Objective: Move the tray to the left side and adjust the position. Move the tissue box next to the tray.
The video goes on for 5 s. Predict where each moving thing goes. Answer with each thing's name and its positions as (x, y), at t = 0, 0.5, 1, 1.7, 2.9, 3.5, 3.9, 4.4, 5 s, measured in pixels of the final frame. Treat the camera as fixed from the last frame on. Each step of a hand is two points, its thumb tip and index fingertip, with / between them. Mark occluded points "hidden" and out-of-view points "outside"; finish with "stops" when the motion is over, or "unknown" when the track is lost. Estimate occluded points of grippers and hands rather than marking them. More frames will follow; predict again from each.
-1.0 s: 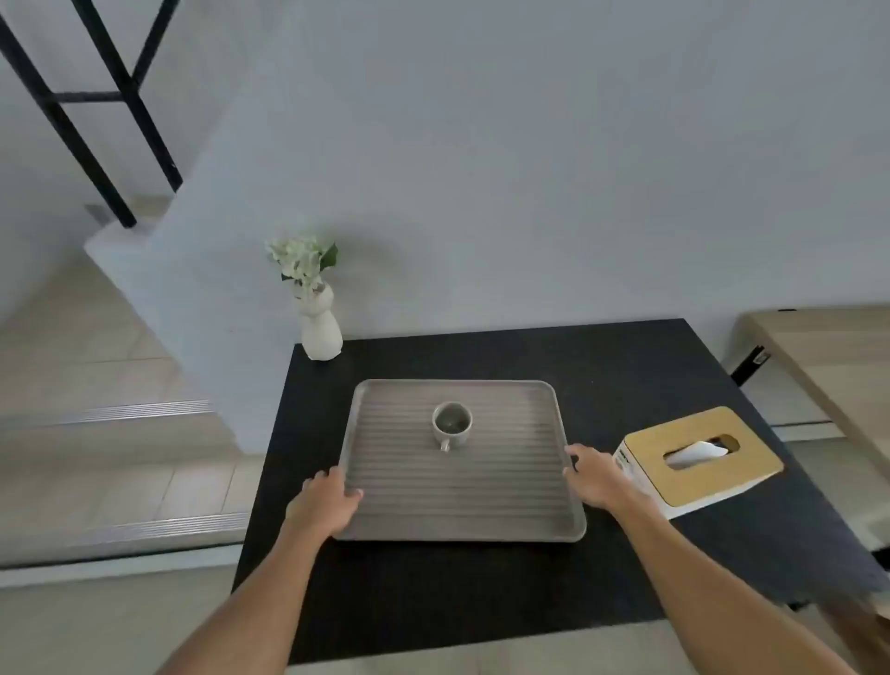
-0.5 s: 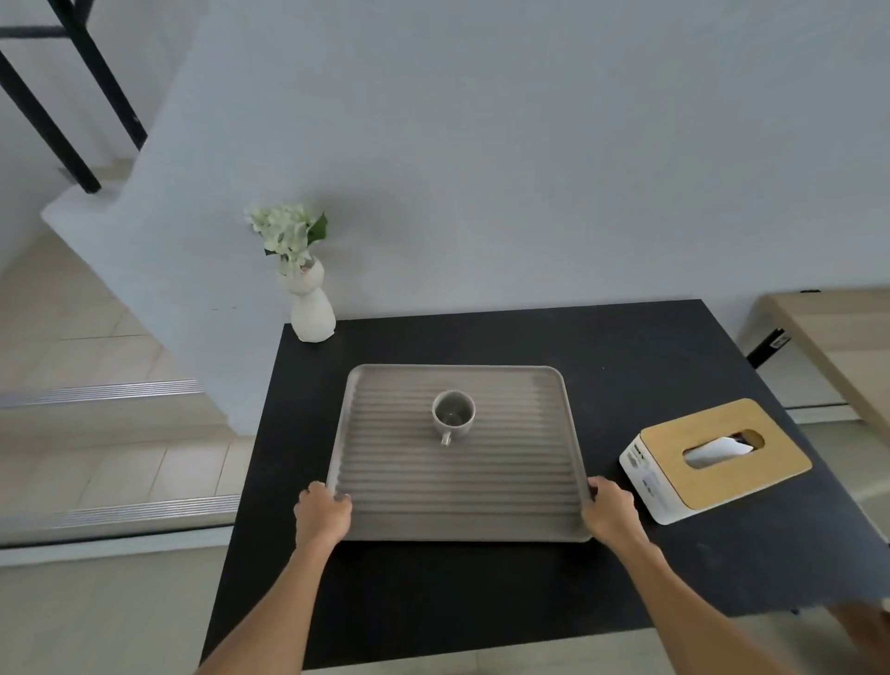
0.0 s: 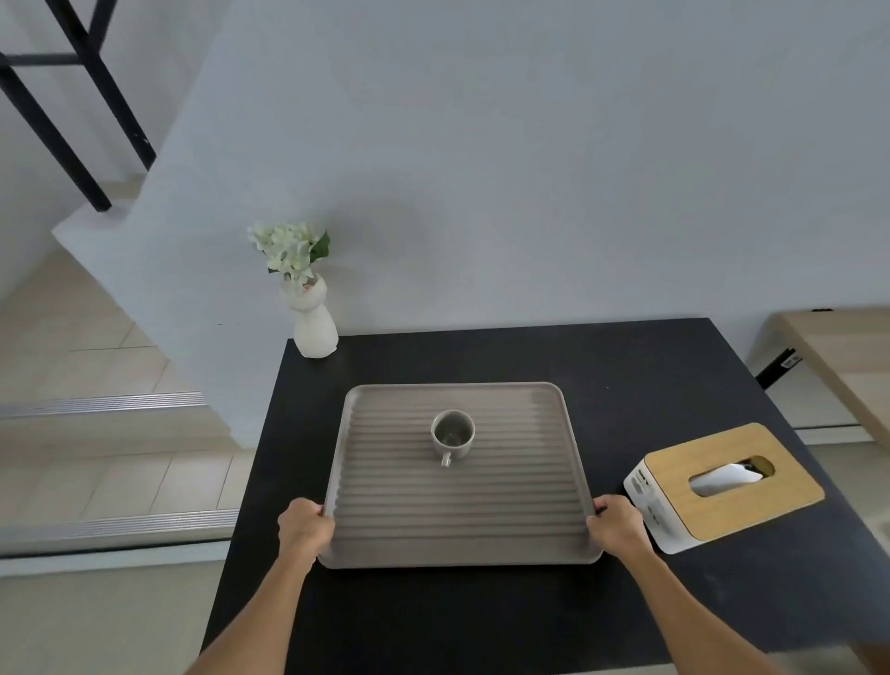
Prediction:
gray ribbed tray with a small cup: (458, 473) (463, 440) (455, 392) (453, 391) (453, 382) stops
left hand: (324, 525)/(330, 523) (334, 493)/(336, 497) (336, 432)/(339, 436) (346, 431)/(349, 426) (428, 444)/(426, 413) (459, 385)/(435, 367) (554, 352)/(511, 328) (705, 448)/(642, 441) (667, 445)/(640, 471)
right hand: (596, 525)/(584, 518) (597, 475)/(591, 473) (578, 426)/(571, 422) (569, 420)/(564, 416) (497, 441)/(496, 405) (518, 381)/(524, 356) (630, 358)/(630, 322) (779, 433)/(774, 402) (765, 452)/(751, 461)

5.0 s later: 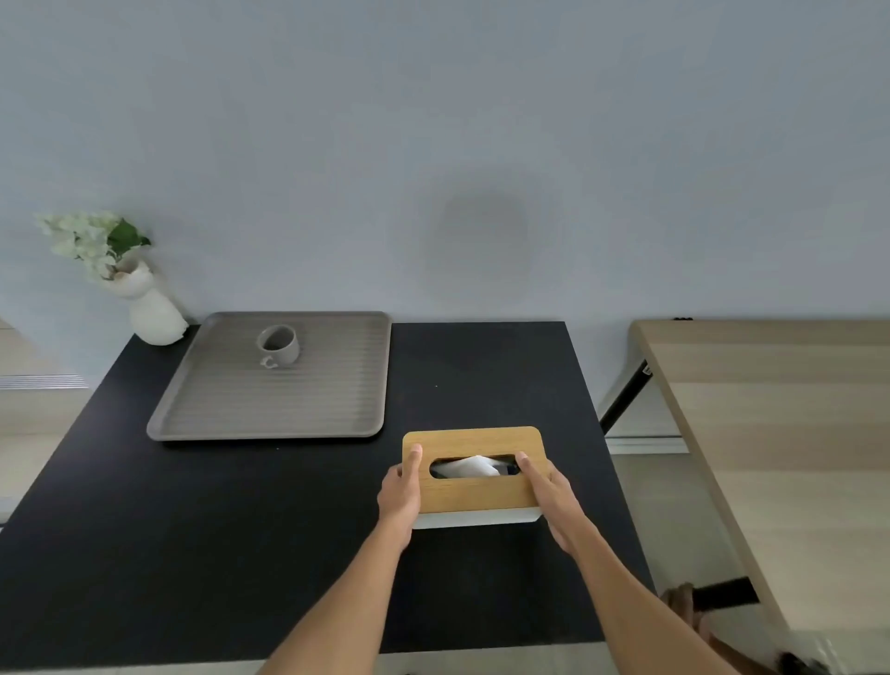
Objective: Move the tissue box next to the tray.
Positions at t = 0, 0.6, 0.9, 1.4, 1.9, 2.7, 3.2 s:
white tissue box with wooden lid: (473, 476) (458, 409) (444, 369) (439, 337) (438, 334) (437, 316) (436, 304)
left hand: (418, 443)/(412, 468) (400, 381)/(399, 405) (382, 351)/(391, 369) (388, 323)/(388, 331) (392, 323)/(395, 330) (436, 336)/(409, 309) (436, 321)/(410, 302)
right hand: (517, 455)/(523, 463) (505, 386)/(505, 390) (492, 351)/(495, 347) (482, 326)/(490, 321) (478, 320)/(493, 316) (443, 333)/(463, 311) (442, 320)/(463, 294)

